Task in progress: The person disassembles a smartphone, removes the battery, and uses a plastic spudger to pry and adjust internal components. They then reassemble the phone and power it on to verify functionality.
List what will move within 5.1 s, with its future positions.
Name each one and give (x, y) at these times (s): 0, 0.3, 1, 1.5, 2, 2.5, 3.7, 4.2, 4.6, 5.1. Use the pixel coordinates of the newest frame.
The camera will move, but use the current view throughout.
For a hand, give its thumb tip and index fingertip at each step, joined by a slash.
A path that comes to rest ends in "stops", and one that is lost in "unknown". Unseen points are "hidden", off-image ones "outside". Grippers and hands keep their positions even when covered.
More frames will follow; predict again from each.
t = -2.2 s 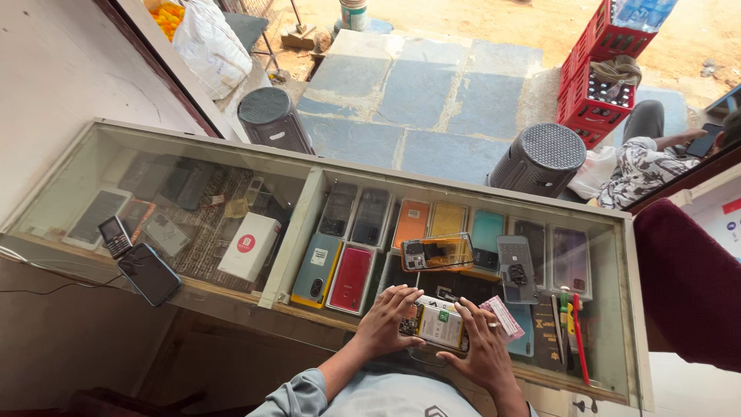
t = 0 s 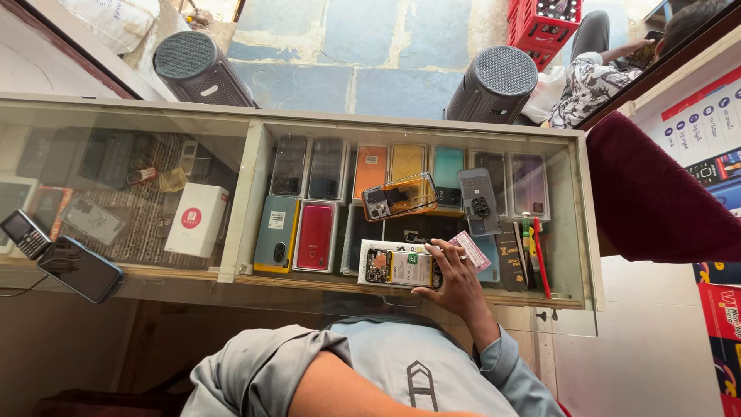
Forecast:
opened smartphone with exposed battery: (403, 268) (394, 259) (399, 238) (396, 231) (394, 225) (395, 217) (389, 179) (380, 173) (370, 173) (381, 189)
right hand: (412, 295)/(429, 245) (420, 279)/(426, 236) (409, 284)/(426, 238) (409, 280)/(427, 239) (412, 281)/(424, 240) (413, 274)/(419, 232) (440, 243)/(425, 240) (436, 246)/(420, 234) (423, 251)/(417, 230) (439, 246)/(431, 234)

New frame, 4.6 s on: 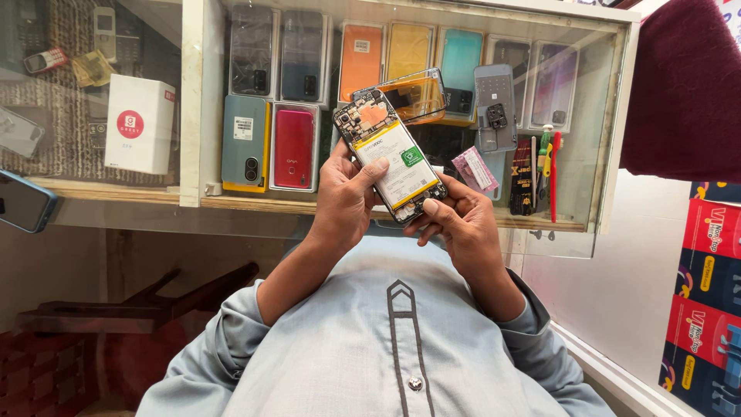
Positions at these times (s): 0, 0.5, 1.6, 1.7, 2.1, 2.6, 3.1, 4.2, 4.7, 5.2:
opened smartphone with exposed battery: (389, 158) (404, 173) (379, 168) (380, 168) (377, 204) stops
small pink plastic packet: (475, 171) (475, 171) (463, 160) (464, 161) (466, 160) (426, 170) (391, 149) (399, 169) (419, 176) (429, 187)
small black phone speaker module: hidden hidden hidden hidden hidden hidden hidden hidden (467, 146) (434, 160)
left hand: (383, 159)/(378, 133) (343, 155)/(359, 146) (374, 182)/(357, 159) (374, 183)/(357, 160) (385, 179)/(382, 167) (424, 175)/(431, 174) (407, 163)/(410, 154) (400, 177)/(397, 173) (410, 176)/(409, 167) (390, 189)/(386, 151)
right hand: (429, 203)/(421, 171) (448, 192)/(437, 174) (456, 177)/(466, 165) (467, 178)/(483, 165) (476, 172)/(479, 171) (446, 166)/(444, 165) (410, 154)/(413, 153) (416, 169)/(409, 161) (467, 155)/(471, 152) (433, 167)/(436, 153)

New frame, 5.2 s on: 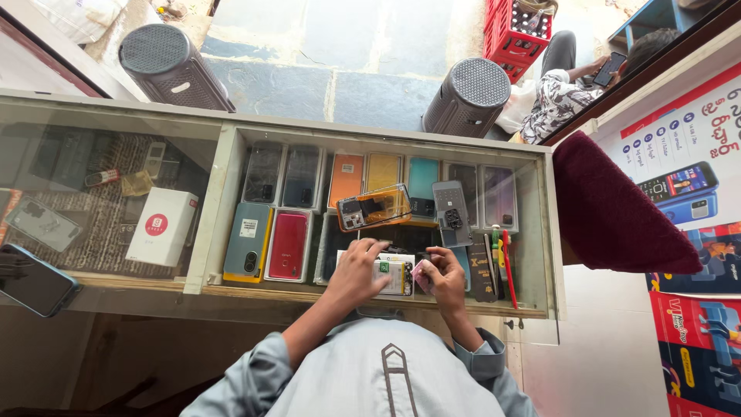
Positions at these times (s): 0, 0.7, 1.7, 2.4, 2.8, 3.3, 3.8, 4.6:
opened smartphone with exposed battery: (384, 276) (380, 276) (394, 266) (389, 233) (387, 220) (387, 215) (387, 205) (395, 225)
small pink plastic packet: (423, 275) (436, 263) (440, 233) stops
small black phone speaker module: (426, 255) (443, 253) (427, 251) (430, 244) (428, 244) (430, 249) (430, 256) (423, 255)
left hand: (388, 279)/(384, 246) (368, 299)/(366, 260) (376, 252)/(389, 249) (397, 259)/(413, 253) (400, 262)/(417, 257) (399, 267)/(415, 265) (399, 261)/(413, 238) (401, 261)/(416, 269)
right hand: (425, 261)/(427, 249) (437, 255)/(445, 251) (438, 252)/(437, 242) (424, 254)/(432, 231) (419, 257)/(427, 232) (423, 262)/(431, 237) (423, 266)/(433, 245) (422, 270)/(435, 252)

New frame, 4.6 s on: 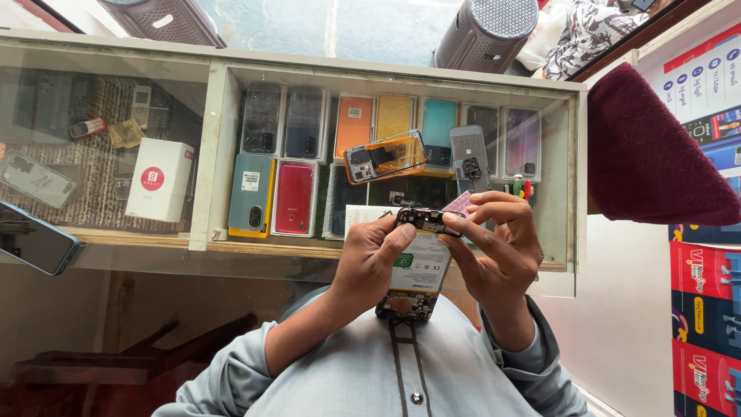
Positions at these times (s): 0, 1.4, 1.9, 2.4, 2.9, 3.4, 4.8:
opened smartphone with exposed battery: (416, 265) (413, 273) (413, 276) (414, 270) (413, 267) (411, 267) (406, 287)
small black phone speaker module: (437, 222) (437, 230) (436, 233) (434, 234) (429, 234) (420, 217) (424, 218)
left hand: (411, 228)/(427, 235) (419, 234)/(428, 230) (417, 237)/(424, 240) (420, 238)/(420, 243) (421, 240)/(417, 238) (414, 218)/(416, 225) (408, 211)/(428, 216)
right hand: (434, 239)/(450, 219) (459, 230)/(451, 219) (453, 239)/(448, 229) (455, 240)/(447, 230) (461, 242)/(443, 230) (443, 225)/(435, 215) (453, 223)/(438, 212)

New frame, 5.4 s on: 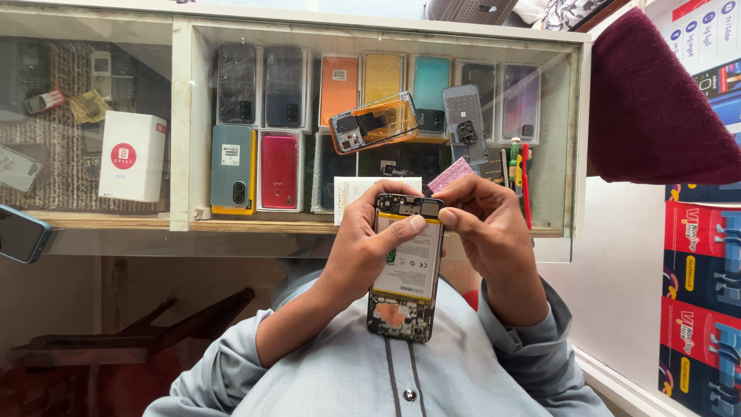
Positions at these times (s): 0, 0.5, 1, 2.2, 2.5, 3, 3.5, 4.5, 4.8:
opened smartphone with exposed battery: (405, 266) (410, 248) (405, 245) (388, 242) (385, 240) (392, 245) (383, 232) (400, 225) (392, 187)
small black phone speaker module: (425, 208) (431, 214) (427, 222) hidden hidden hidden hidden (418, 182) (435, 206)
left hand: (420, 220)/(417, 200) (429, 233)/(418, 206) (422, 239)/(412, 216) (401, 246)/(397, 232) (398, 244)/(393, 233) (392, 245)/(398, 238) (398, 234)/(389, 221) (401, 209)/(403, 206) (341, 178)/(360, 181)
right hand: (446, 210)/(443, 193) (443, 223)/(452, 214) (440, 231)/(450, 214) (422, 225)/(419, 231) (443, 206)/(434, 220) (422, 224)/(416, 226) (415, 230)/(414, 221) (427, 187)/(422, 186) (437, 202)/(434, 194)

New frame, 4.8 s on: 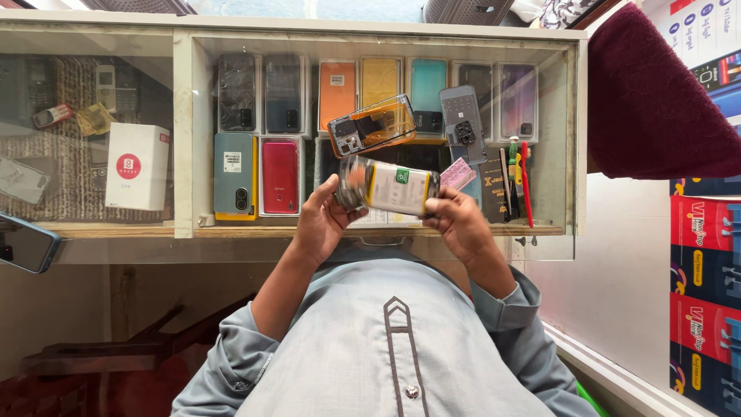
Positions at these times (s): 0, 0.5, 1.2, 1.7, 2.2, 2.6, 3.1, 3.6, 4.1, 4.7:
opened smartphone with exposed battery: (388, 186) (364, 176) (344, 171) (361, 174) (359, 182) (335, 176) (334, 186) (312, 194) (310, 191) (358, 182)
small pink plastic packet: (455, 177) (455, 177) (455, 177) (455, 177) (455, 177) (451, 175) (442, 197) stops
black phone inner frame: (372, 125) (372, 125) (372, 125) (372, 125) (372, 125) (372, 125) (372, 125) (371, 132) (373, 125) (420, 151)
small black phone speaker module: (431, 204) (389, 214) (369, 207) (377, 216) (369, 225) (351, 218) (344, 229) (323, 238) (327, 231) (372, 227)
left hand: (337, 179)/(356, 182) (364, 184)/(359, 163) (341, 175)/(337, 156) (354, 175)/(355, 160) (340, 168)/(352, 163) (317, 164)/(334, 155) (315, 169)/(338, 164) (286, 184)/(319, 173) (283, 183)/(318, 166) (340, 169)/(360, 157)
right hand: (433, 200)/(430, 192) (381, 217)/(387, 188) (407, 167)/(409, 156) (454, 311)/(462, 298) (457, 278)/(466, 263) (436, 210)/(442, 195) (408, 169)/(413, 137) (409, 143)/(383, 105) (411, 151)/(396, 107) (430, 200)/(432, 144)

